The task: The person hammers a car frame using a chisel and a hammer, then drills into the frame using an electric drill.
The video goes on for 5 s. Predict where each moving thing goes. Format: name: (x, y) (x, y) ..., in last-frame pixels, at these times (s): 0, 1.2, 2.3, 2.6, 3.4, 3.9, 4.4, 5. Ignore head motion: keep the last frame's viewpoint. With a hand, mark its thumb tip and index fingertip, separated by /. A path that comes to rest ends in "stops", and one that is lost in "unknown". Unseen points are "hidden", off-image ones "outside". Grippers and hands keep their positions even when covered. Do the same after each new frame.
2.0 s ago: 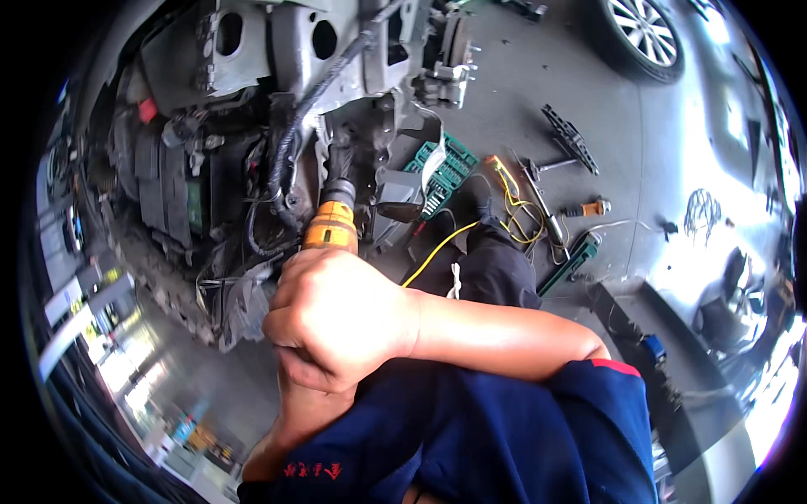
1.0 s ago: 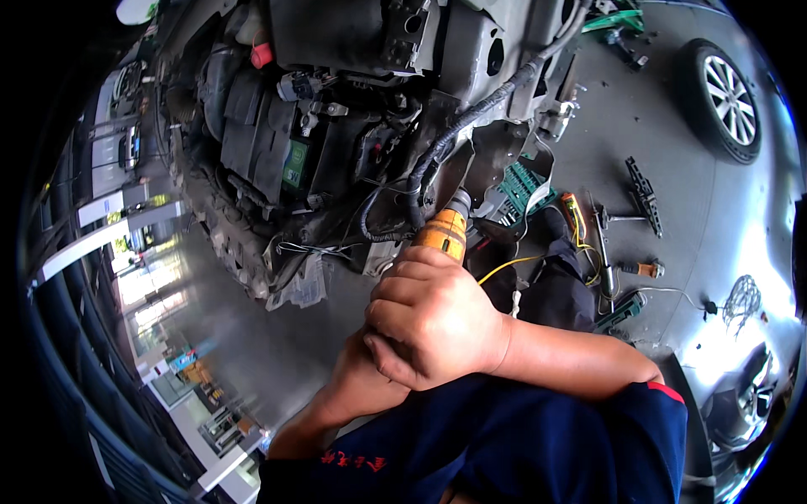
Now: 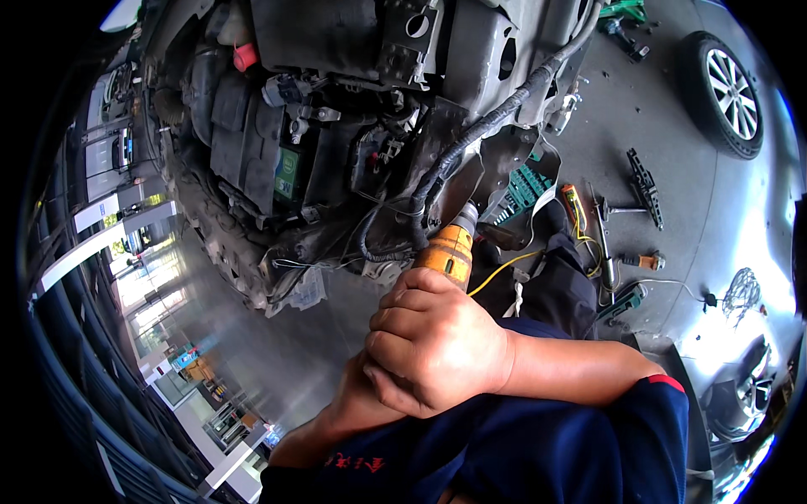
left hand: (431, 383)/(413, 331) (425, 383)/(409, 346) (432, 388)/(414, 353) (433, 391)/(414, 359) (435, 387)/(416, 358) (430, 390)/(415, 366) (430, 395)/(418, 375) (435, 399)/(422, 382)
right hand: (386, 371)/(386, 347) (387, 374)/(387, 348) (391, 376)/(389, 351) (391, 378)/(388, 352) (398, 383)/(394, 355) (394, 386)/(392, 357) (393, 384)/(391, 355) (399, 390)/(394, 360)

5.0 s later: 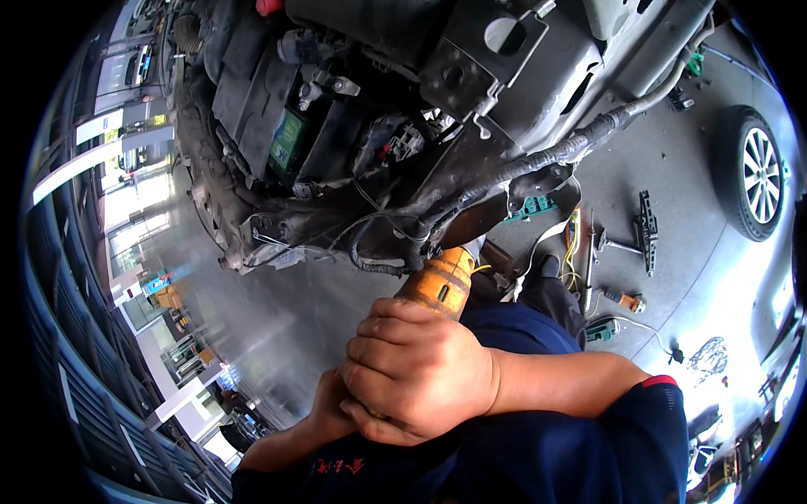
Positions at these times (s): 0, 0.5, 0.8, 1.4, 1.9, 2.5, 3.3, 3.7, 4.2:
left hand: (392, 402)/(384, 381) (395, 403)/(386, 377) (397, 401)/(388, 375) (405, 398)/(395, 370) (404, 403)/(395, 374) (405, 403)/(397, 373) (403, 396)/(397, 364) (402, 396)/(399, 366) unknown

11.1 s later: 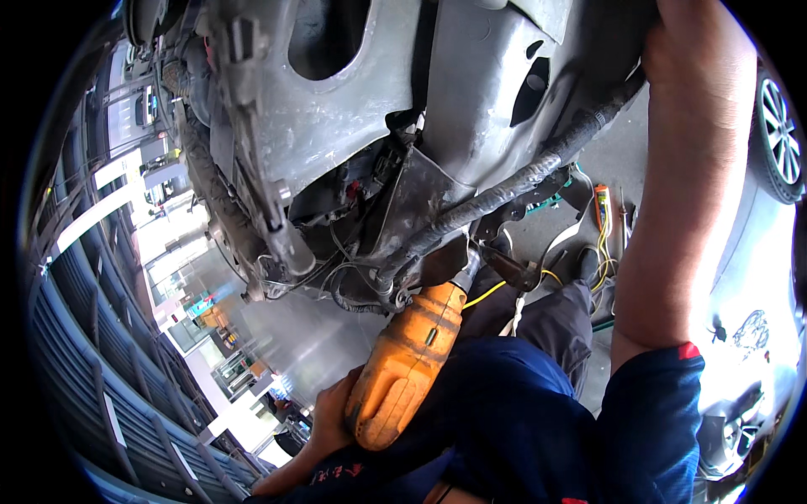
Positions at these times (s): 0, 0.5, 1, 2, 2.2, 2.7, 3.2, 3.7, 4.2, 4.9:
orange corded electric drill: (410, 354) (411, 352) (415, 344) (424, 329) (423, 323) (430, 316) (434, 314) (434, 316) (437, 311) (427, 330)
left hand: (390, 411)/(370, 366) (385, 407)/(368, 363) (395, 407)/(376, 366) (412, 409)/(409, 371) (402, 419)/(395, 371) (417, 409)/(403, 372) (421, 411)/(405, 375) (418, 412)/(401, 378) (420, 403)/(409, 376) unknown

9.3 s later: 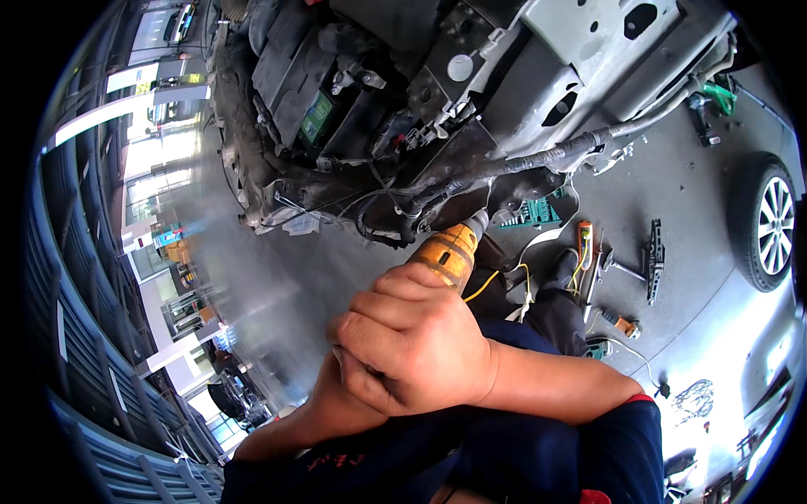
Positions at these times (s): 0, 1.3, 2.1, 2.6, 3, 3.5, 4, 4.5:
orange corded electric drill: (441, 262) (441, 266) (445, 264) (448, 262) (447, 264) (445, 266) (464, 334) (517, 303)
left hand: (413, 376)/(398, 329) (408, 379)/(390, 328) (417, 381)/(392, 325) (421, 379)/(399, 323) (424, 375)/(400, 317) (423, 374)/(409, 342) (503, 410)/(498, 331) (489, 437)/(516, 322)
right hand: (360, 357)/(351, 336) (360, 370)/(353, 344) (365, 374)/(362, 346) (364, 373)/(366, 347) (366, 376)/(368, 349) (371, 356)/(369, 339) (428, 373)/(485, 266) (513, 406)/(569, 331)

